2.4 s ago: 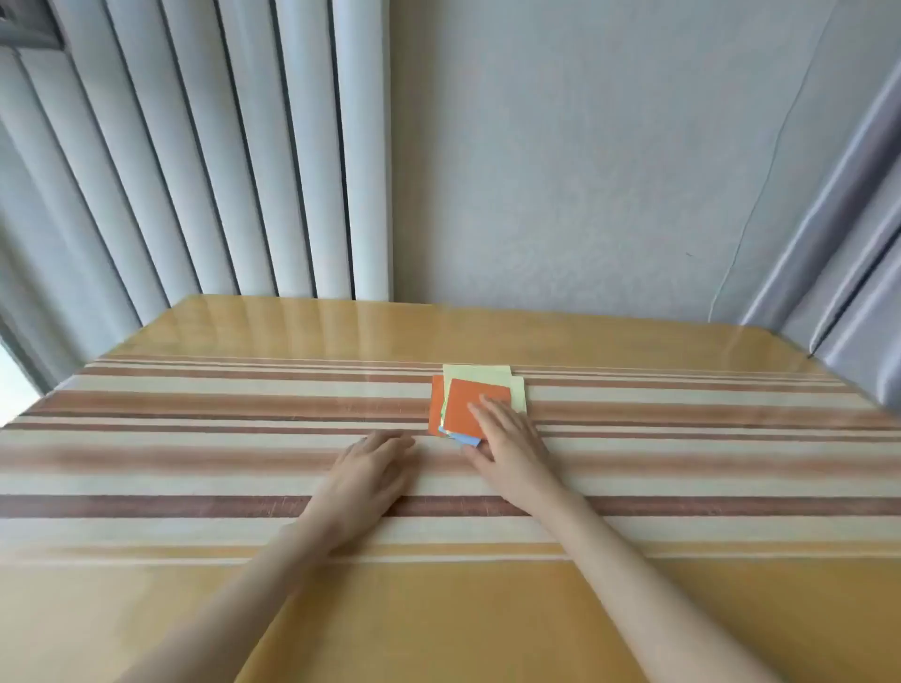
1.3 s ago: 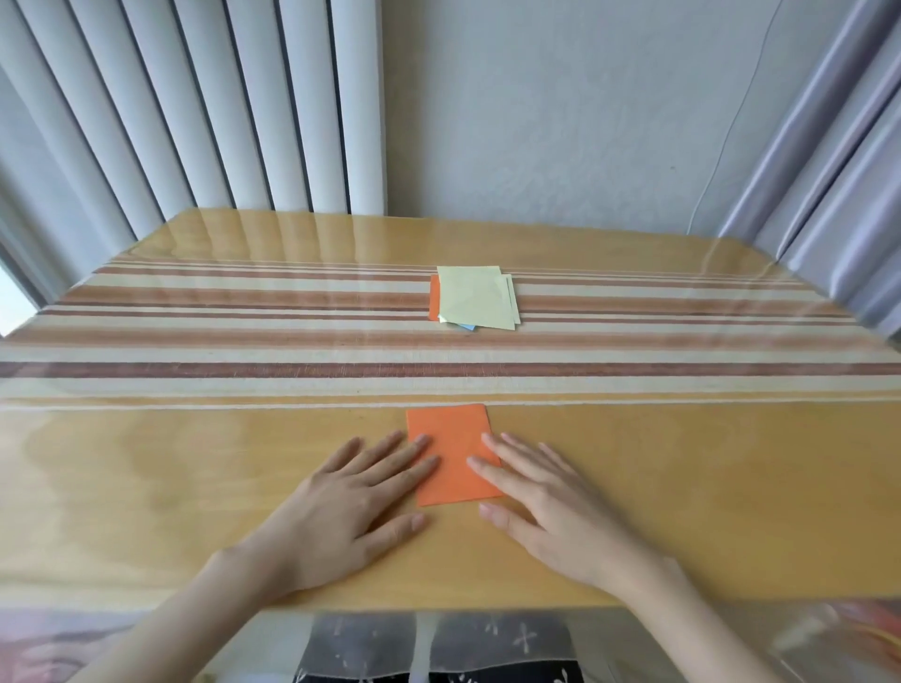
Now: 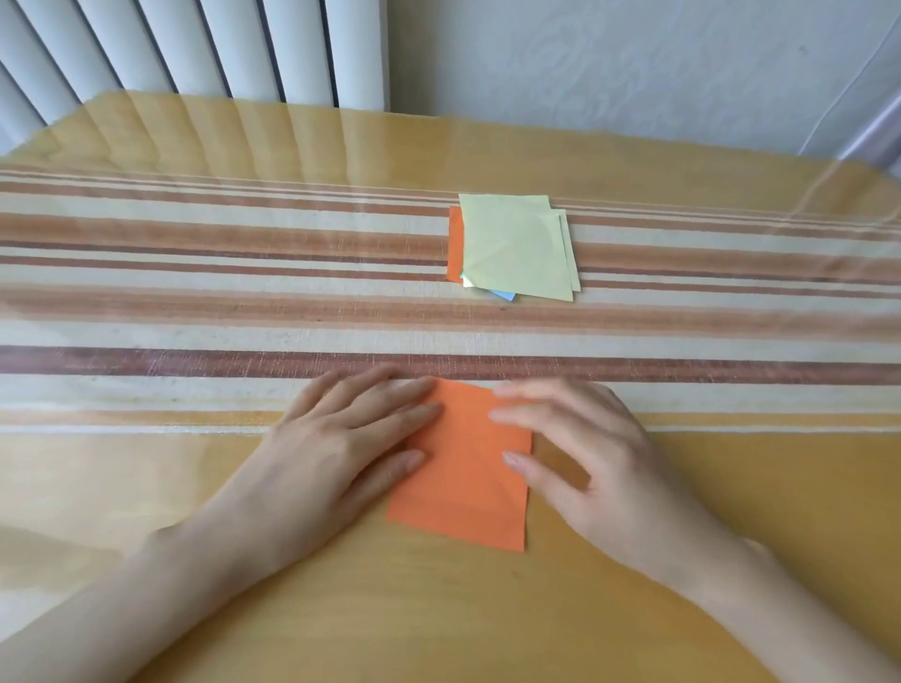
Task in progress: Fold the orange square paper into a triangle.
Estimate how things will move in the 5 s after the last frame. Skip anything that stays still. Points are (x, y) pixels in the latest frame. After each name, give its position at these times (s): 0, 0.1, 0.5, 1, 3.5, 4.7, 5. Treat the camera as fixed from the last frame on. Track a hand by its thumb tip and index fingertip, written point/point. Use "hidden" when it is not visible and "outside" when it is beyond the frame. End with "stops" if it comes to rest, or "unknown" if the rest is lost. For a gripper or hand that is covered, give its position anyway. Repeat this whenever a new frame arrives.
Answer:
orange square paper: (466, 463) (465, 463) (466, 463) (461, 449) (400, 455) (388, 480) (383, 487)
left hand: (421, 451)/(438, 407) (422, 458)/(440, 405) (427, 497)/(440, 397) (435, 487)/(445, 466) (339, 623)/(371, 505) (348, 647)/(349, 531) (293, 645)/(316, 568)
right hand: (500, 446)/(491, 408) (498, 489)/(492, 443) (497, 579)/(474, 453) (462, 535)/(474, 435) (411, 579)/(405, 479) (459, 554)/(433, 461) (436, 565)/(432, 461)

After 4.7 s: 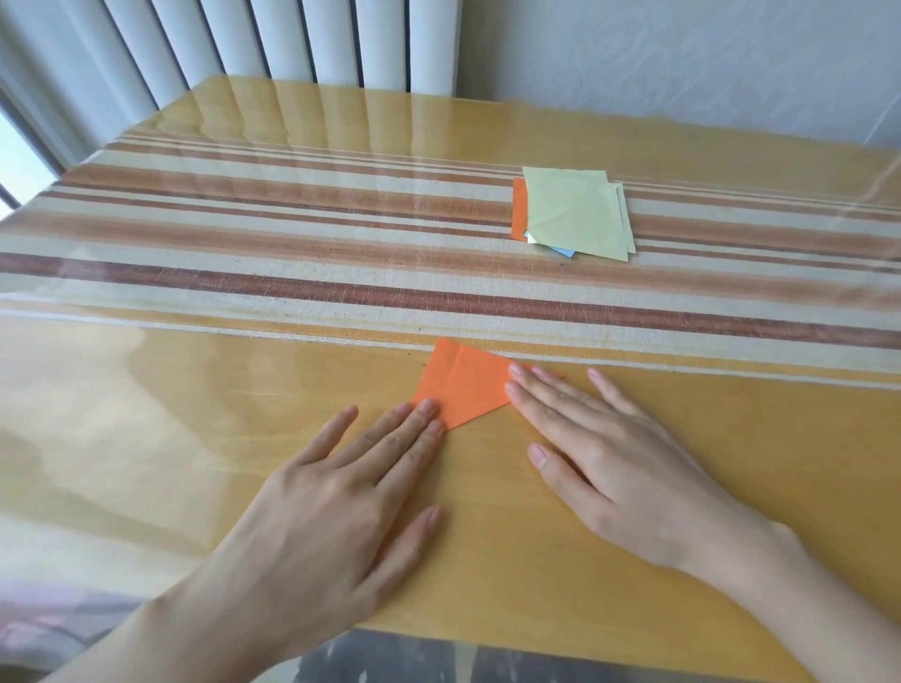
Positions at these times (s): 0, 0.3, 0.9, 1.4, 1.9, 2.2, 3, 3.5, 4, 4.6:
orange square paper: (466, 383) (462, 387) (478, 387) (491, 399) (473, 386) (468, 401) (476, 393) (443, 420) (462, 428) (456, 436)
left hand: (435, 503)/(428, 429) (394, 491)/(402, 453) (435, 387)/(420, 365) (425, 394)/(438, 391) (438, 473)/(437, 393) (426, 476)/(429, 407) (418, 381)/(414, 390) (384, 388)/(395, 379) (398, 444)/(416, 412) (377, 448)/(396, 424)
right hand: (527, 443)/(502, 376) (508, 450)/(500, 379) (497, 360)/(481, 326) (496, 361)/(486, 362) (517, 405)/(446, 380) (534, 409)/(471, 369) (499, 426)/(513, 393) (521, 435)/(487, 447) (515, 398)/(478, 398) (509, 399)/(470, 356)

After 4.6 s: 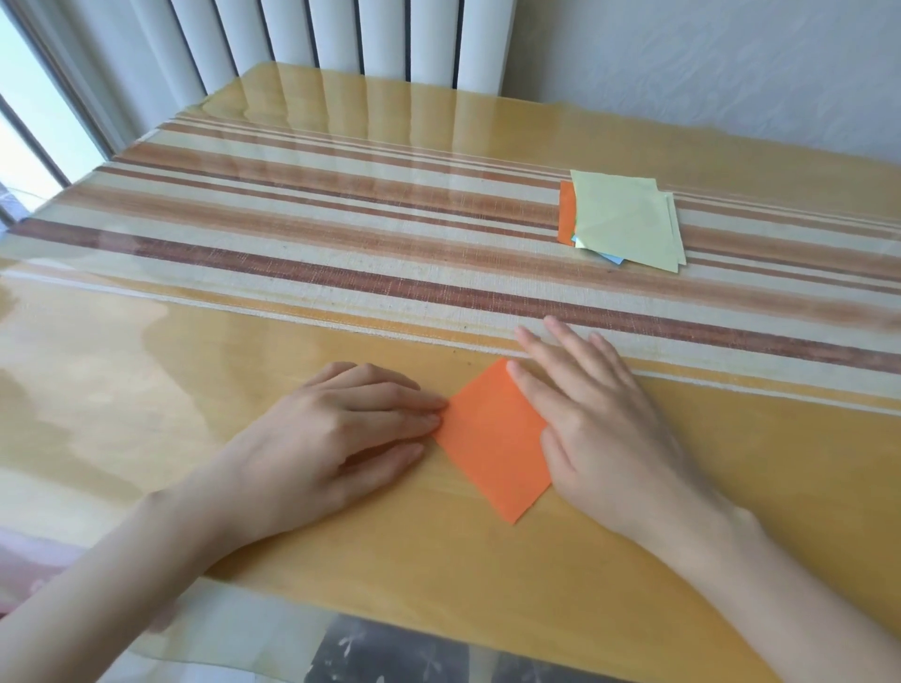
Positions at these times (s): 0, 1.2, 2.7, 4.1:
orange square paper: (501, 438) (477, 433) (475, 425) (495, 441)
left hand: (424, 444)/(440, 421) (447, 416)/(422, 367) (382, 468)/(406, 419) (392, 456)/(425, 419)
right hand: (557, 405)/(516, 358) (474, 419)/(460, 392) (484, 411)/(415, 388) (568, 396)/(475, 362)

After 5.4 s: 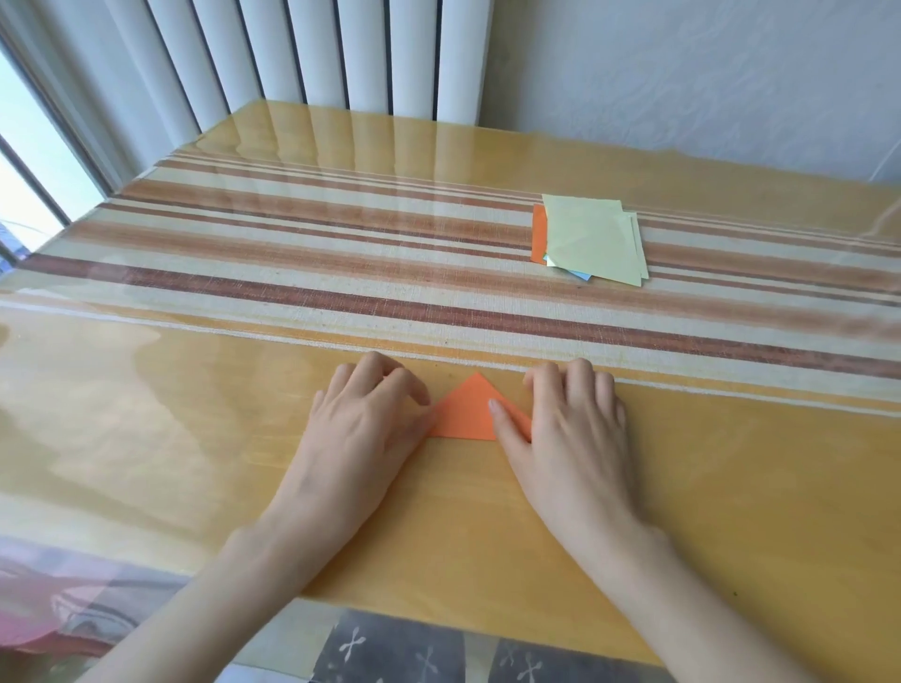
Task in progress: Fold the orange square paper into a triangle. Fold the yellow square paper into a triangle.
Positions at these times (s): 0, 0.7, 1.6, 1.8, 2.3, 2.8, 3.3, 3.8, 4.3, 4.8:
orange square paper: (474, 413) (481, 415) (476, 355) (423, 235) (420, 221) stops
pale yellow square paper: (590, 238) (590, 238) (590, 238) (590, 238) (590, 238) (590, 238) (580, 254) (561, 306) (568, 404) (569, 411)
left hand: (431, 411)/(422, 410) (420, 460)/(433, 433) (423, 369)/(407, 354) (385, 245)/(373, 245) (369, 213)/(368, 209) (360, 243)/(362, 217) (491, 340)/(486, 331) (495, 358)/(495, 345) (523, 515)/(518, 465) (564, 489)/(539, 437)
right hand: (502, 401)/(537, 398) (548, 454)/(541, 434) (502, 380)/(520, 366) (456, 252)/(461, 246) (460, 220)/(458, 208) (491, 251)/(466, 224) (570, 284)/(575, 271) (563, 356)/(567, 347) (566, 496)/(556, 446) (568, 476)/(563, 445)

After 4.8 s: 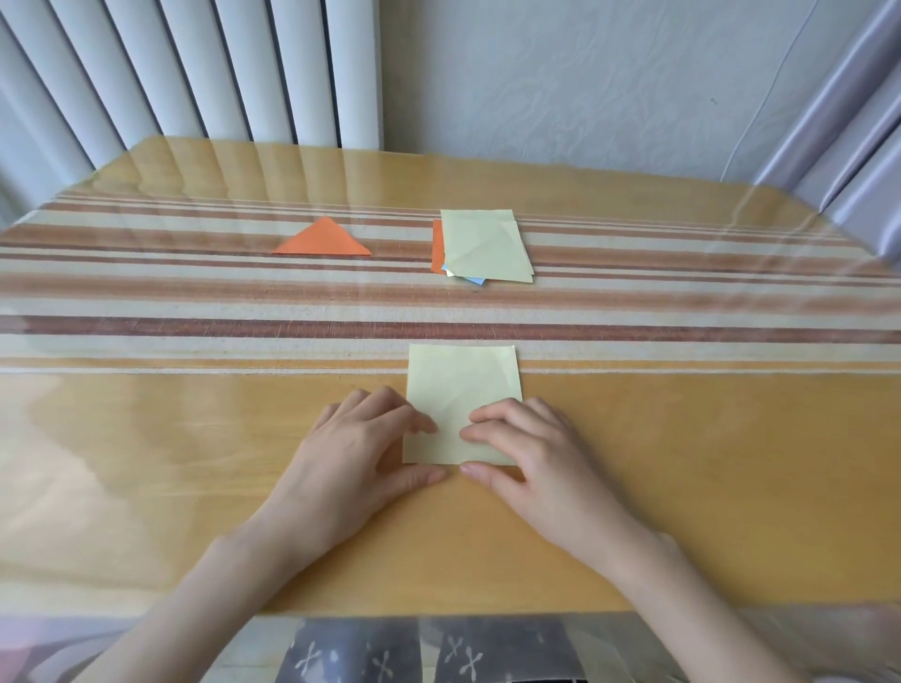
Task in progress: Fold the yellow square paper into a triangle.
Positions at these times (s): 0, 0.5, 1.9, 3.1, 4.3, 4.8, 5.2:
pale yellow square paper: (463, 403) (463, 402) (448, 413) (439, 404) (436, 378) (424, 377) (431, 367)
left hand: (450, 470)/(436, 430) (442, 451)/(438, 441) (374, 396)/(405, 358) (373, 444)/(346, 373) (392, 414)/(391, 423) (370, 433)/(373, 411) (401, 457)/(390, 416)
right hand: (461, 460)/(461, 434) (455, 450)/(449, 424) (496, 395)/(437, 358) (443, 465)/(432, 385) (478, 402)/(474, 391) (447, 354)/(462, 356) (419, 417)/(409, 382)

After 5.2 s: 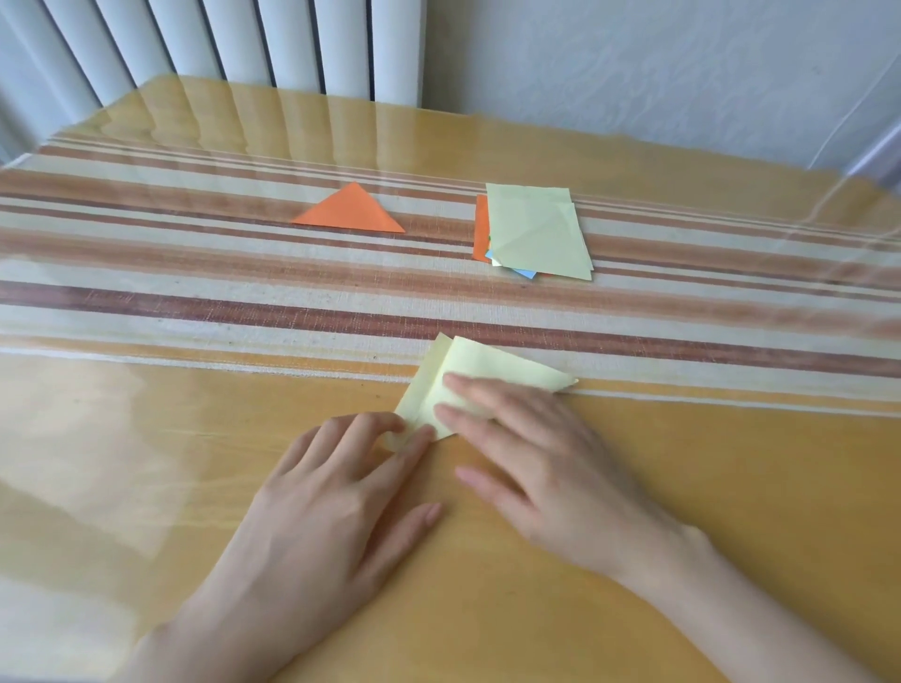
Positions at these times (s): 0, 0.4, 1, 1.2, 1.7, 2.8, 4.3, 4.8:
pale yellow square paper: (472, 382) (472, 390) (474, 390) (464, 388) (472, 390) (470, 397) (468, 397) (465, 402)
left hand: (435, 500)/(420, 437) (436, 515)/(418, 433) (443, 506)/(412, 442) (568, 487)/(533, 415) (479, 528)/(448, 452) (429, 464)/(423, 442) (457, 455)/(434, 391) (403, 481)/(388, 455)
right hand: (456, 448)/(445, 399) (482, 482)/(445, 412) (560, 436)/(549, 384) (564, 432)/(554, 392) (558, 438)/(555, 392) (500, 352)/(449, 357) (525, 406)/(448, 362) (524, 398)/(452, 352)

